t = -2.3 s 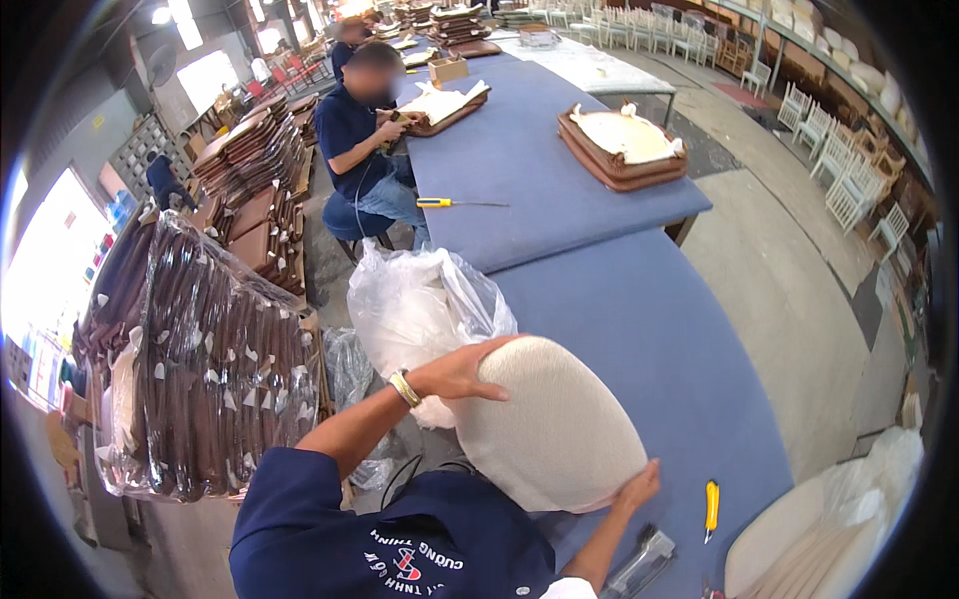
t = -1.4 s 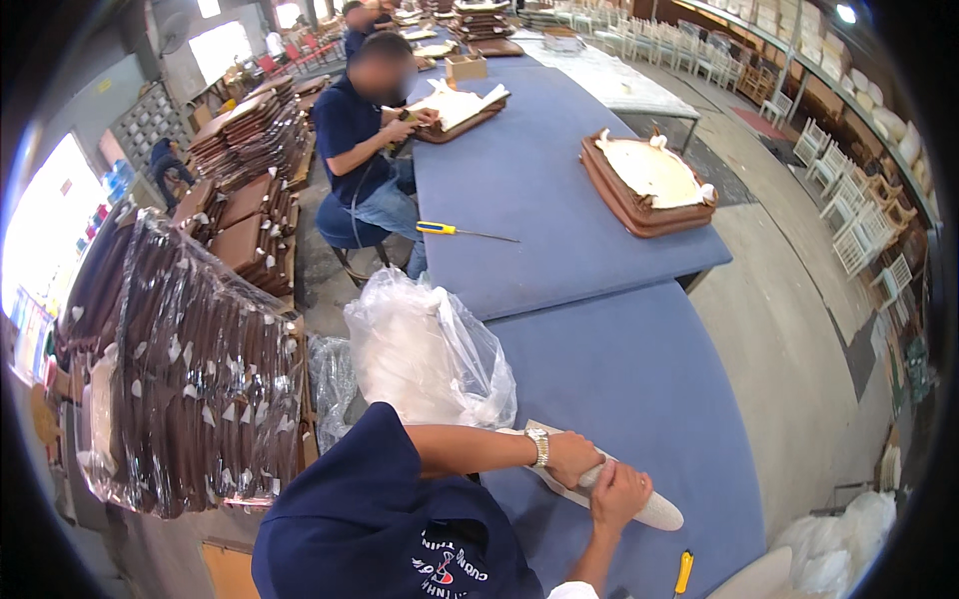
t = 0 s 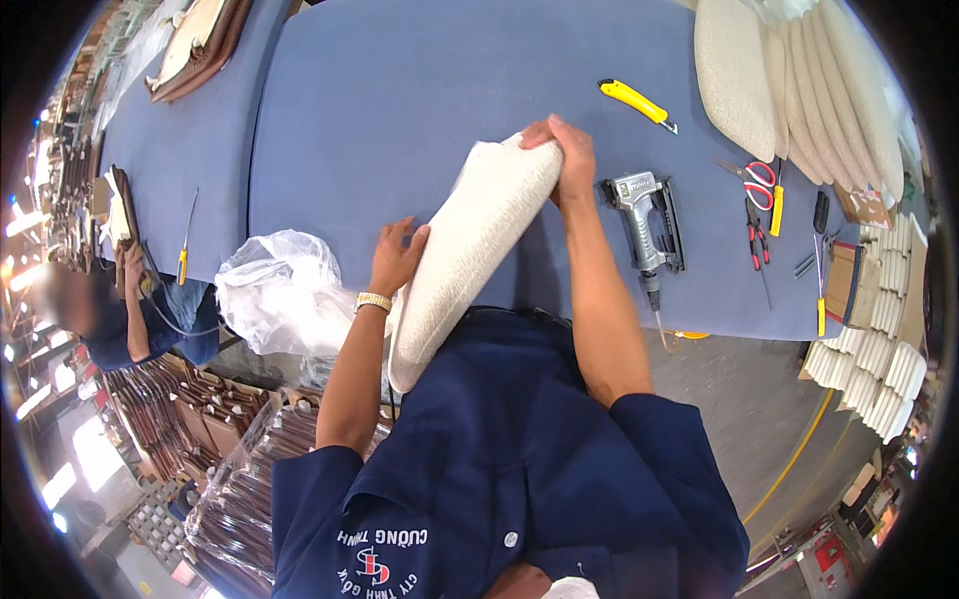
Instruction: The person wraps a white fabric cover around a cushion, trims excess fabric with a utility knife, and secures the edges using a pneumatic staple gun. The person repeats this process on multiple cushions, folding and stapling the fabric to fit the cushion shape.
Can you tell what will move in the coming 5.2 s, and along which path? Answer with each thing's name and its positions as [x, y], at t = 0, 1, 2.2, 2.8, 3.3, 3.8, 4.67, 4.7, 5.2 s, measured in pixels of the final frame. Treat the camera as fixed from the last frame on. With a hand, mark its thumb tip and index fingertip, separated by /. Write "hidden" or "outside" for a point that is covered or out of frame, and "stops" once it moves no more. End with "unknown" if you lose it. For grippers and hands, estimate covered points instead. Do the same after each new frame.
cream fabric-covered cushion: [472, 252] [472, 246] [481, 240] [487, 208] [472, 237] [486, 220] [442, 195] [440, 194] [433, 173]
left hand: [427, 231]/[413, 219] [519, 156]/[507, 162] [470, 201]/[463, 208] [458, 198]/[449, 210] [528, 142]/[517, 153] [525, 141]/[514, 152] [420, 200]/[426, 206] [420, 200]/[426, 206] [411, 196]/[420, 200]
right hand: [557, 119]/[529, 142] [542, 136]/[531, 152] [495, 186]/[501, 182] [429, 269]/[438, 258] [536, 131]/[536, 141] [443, 225]/[453, 223] [400, 203]/[420, 198] [401, 227]/[418, 222] [415, 134]/[420, 132]

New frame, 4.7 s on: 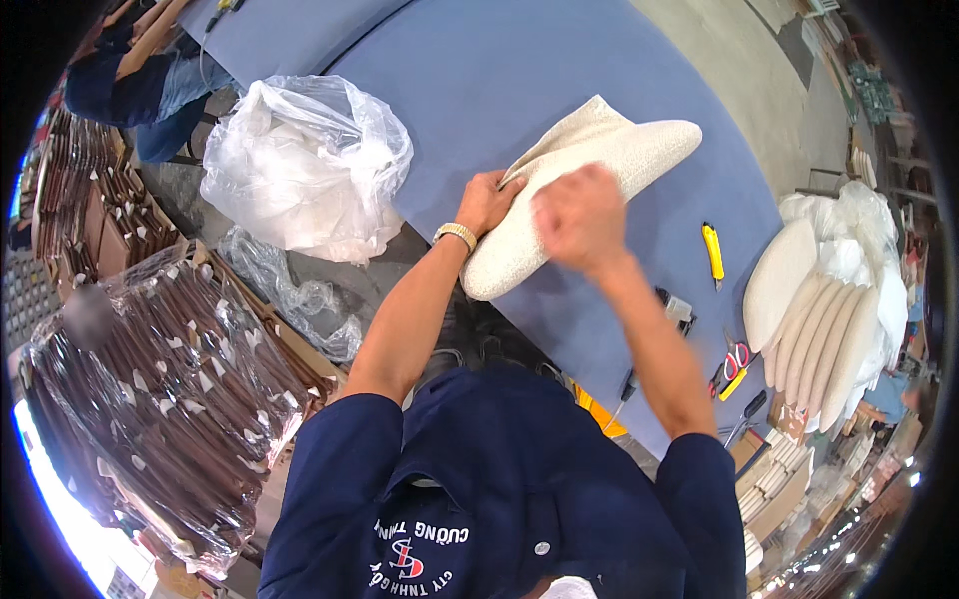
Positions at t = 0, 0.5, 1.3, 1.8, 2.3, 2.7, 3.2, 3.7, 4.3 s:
cream fabric-covered cushion: [562, 195] [563, 171] [565, 185] [622, 159] [564, 187] [581, 193] [582, 238] [595, 252] [619, 275]
left hand: [524, 179]/[514, 185] [514, 167]/[509, 174] [557, 155]/[534, 165] [623, 140]/[613, 124] [522, 231]/[518, 219] [571, 247]/[608, 207] [631, 232]/[664, 227] [639, 220]/[648, 217] [644, 291]/[673, 264]
right hand: [539, 200]/[550, 207] [606, 142]/[604, 142] [686, 120]/[666, 119] [707, 242]/[698, 214] [636, 242]/[659, 206] [646, 229]/[660, 196] [674, 247]/[660, 219] [680, 259]/[657, 235] [693, 257]/[664, 243]

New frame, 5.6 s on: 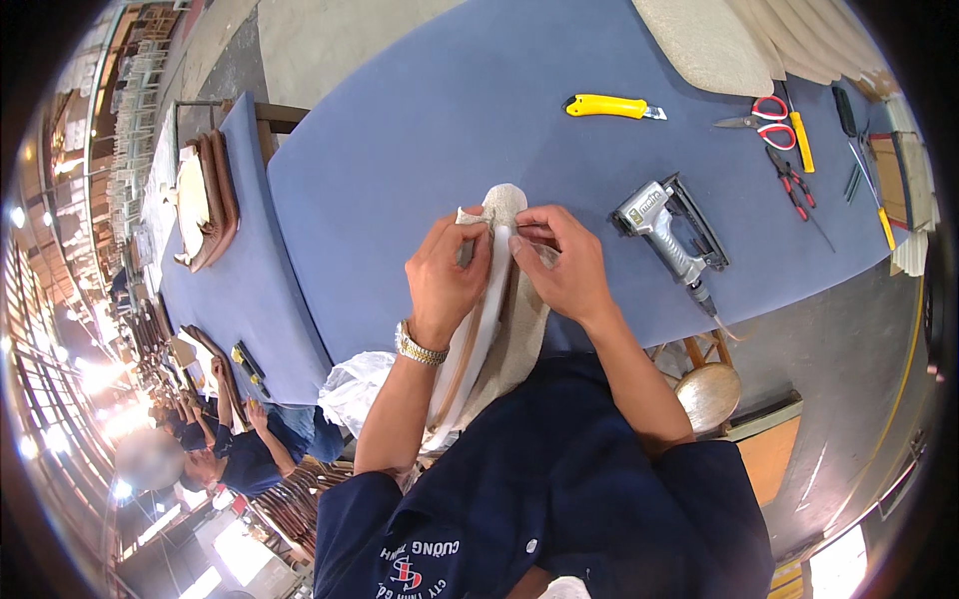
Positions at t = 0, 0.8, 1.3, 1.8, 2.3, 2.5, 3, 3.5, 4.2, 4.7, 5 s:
cream fabric-covered cushion: [482, 322] [516, 321] [538, 319] [550, 318] [540, 325] [526, 327] [493, 319] [519, 324] [567, 316] [565, 317] [559, 317]
left hand: [486, 236]/[481, 218] [527, 221]/[525, 195] [539, 185]/[543, 166] [552, 178]/[556, 158] [549, 210]/[552, 176] [529, 227]/[531, 192] [492, 218]/[492, 194] [527, 194]/[528, 173] [569, 186]/[565, 160] [562, 188]/[563, 159] [556, 181]/[556, 154]
right hand: [515, 246]/[523, 221] [554, 222]/[560, 197] [556, 180]/[573, 173] [571, 174]/[583, 165] [570, 203]/[580, 191] [551, 224]/[563, 205] [514, 221]/[527, 202] [554, 194]/[561, 181] [595, 182]/[593, 171] [592, 182]/[591, 169] [585, 178]/[586, 167]

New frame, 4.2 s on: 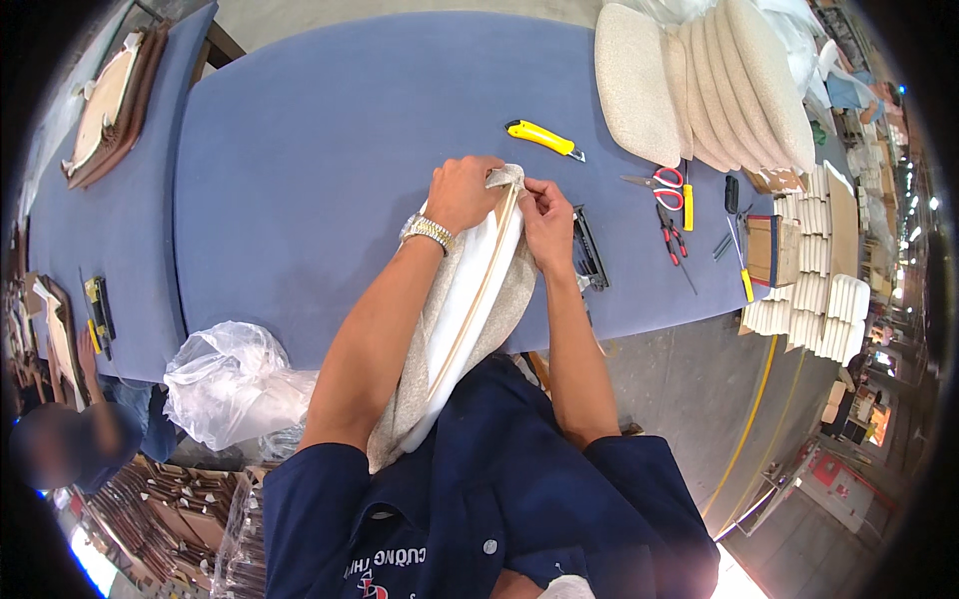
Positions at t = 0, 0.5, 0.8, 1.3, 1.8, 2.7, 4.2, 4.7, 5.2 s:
cream fabric-covered cushion: [465, 307] [462, 308] [456, 308] [453, 302] [430, 298] [462, 305] [448, 303] [464, 306] [467, 310]
left hand: [498, 188]/[499, 167] [492, 189]/[497, 166] [488, 181]/[493, 161] [485, 180]/[487, 159] [464, 187]/[466, 163] [488, 195]/[493, 170] [476, 192]/[479, 171] [491, 199]/[491, 176] [500, 202]/[499, 172]
right hand: [520, 192]/[518, 184] [517, 191]/[517, 182] [512, 187]/[513, 179] [507, 185]/[509, 178] [481, 181]/[486, 189] [509, 190]/[511, 197] [498, 186]/[503, 197] [511, 189]/[515, 200] [521, 188]/[516, 181]

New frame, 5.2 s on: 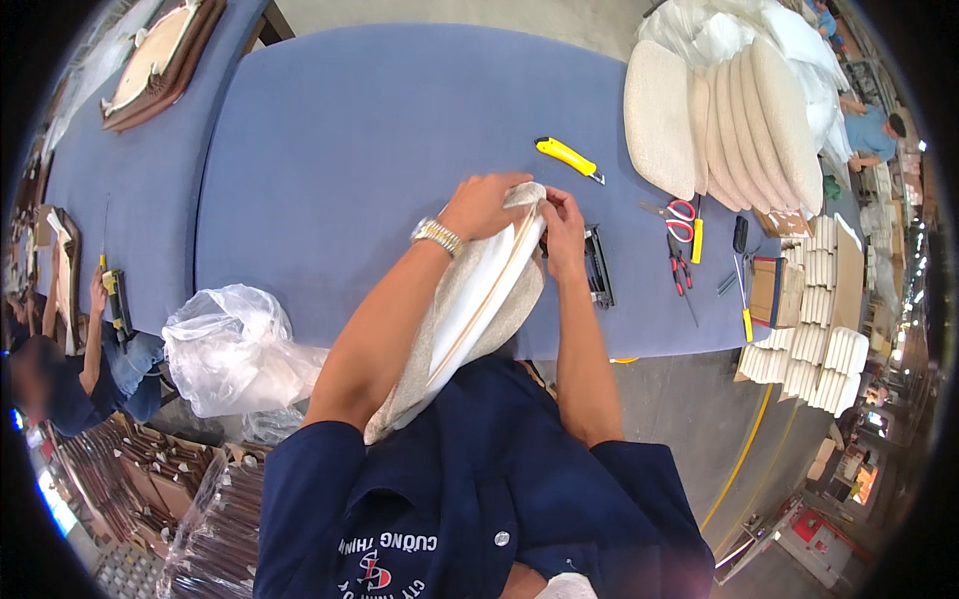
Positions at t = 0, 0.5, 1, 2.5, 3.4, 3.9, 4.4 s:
cream fabric-covered cushion: [477, 307] [455, 301] [424, 270] [457, 308] [443, 295] [428, 301] [430, 296]
left hand: [523, 208]/[525, 181] [480, 197]/[486, 185] [448, 177]/[448, 159] [532, 208]/[527, 189] [491, 247]/[481, 217] [359, 364]/[351, 359] [348, 348]/[344, 344]
right hand: [542, 199]/[539, 192] [520, 195]/[515, 173] [470, 160]/[472, 143] [541, 203]/[541, 192] [534, 202]/[537, 194] [528, 198]/[525, 183] [537, 211]/[520, 180]

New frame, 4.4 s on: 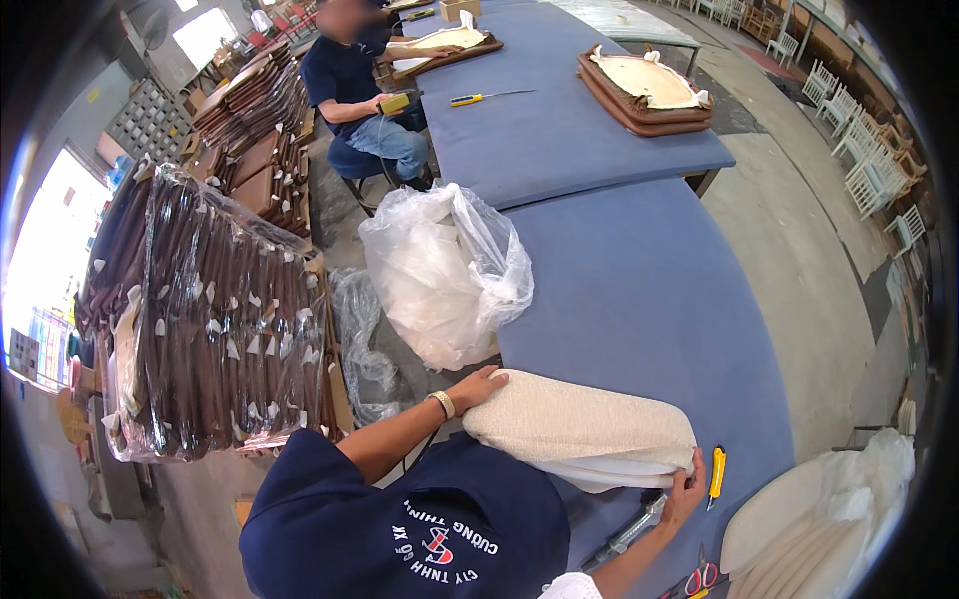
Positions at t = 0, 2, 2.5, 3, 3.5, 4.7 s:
cream fabric-covered cushion: [581, 431] [589, 377] [612, 390] [620, 416] [624, 399] [636, 397]
silver pneumatic staple gun: [637, 527] [637, 527] [637, 527] [637, 527] [637, 527] [679, 513]
left hand: [509, 378]/[498, 370] [526, 332]/[523, 353] [534, 355]/[531, 371] [680, 408]/[680, 390] [702, 376]/[728, 363] [649, 422]/[671, 419]
right hand: [678, 475]/[694, 450] [708, 395]/[715, 388] [726, 386]/[729, 375] [721, 408]/[731, 406] [716, 380]/[721, 373] [661, 501]/[681, 502]

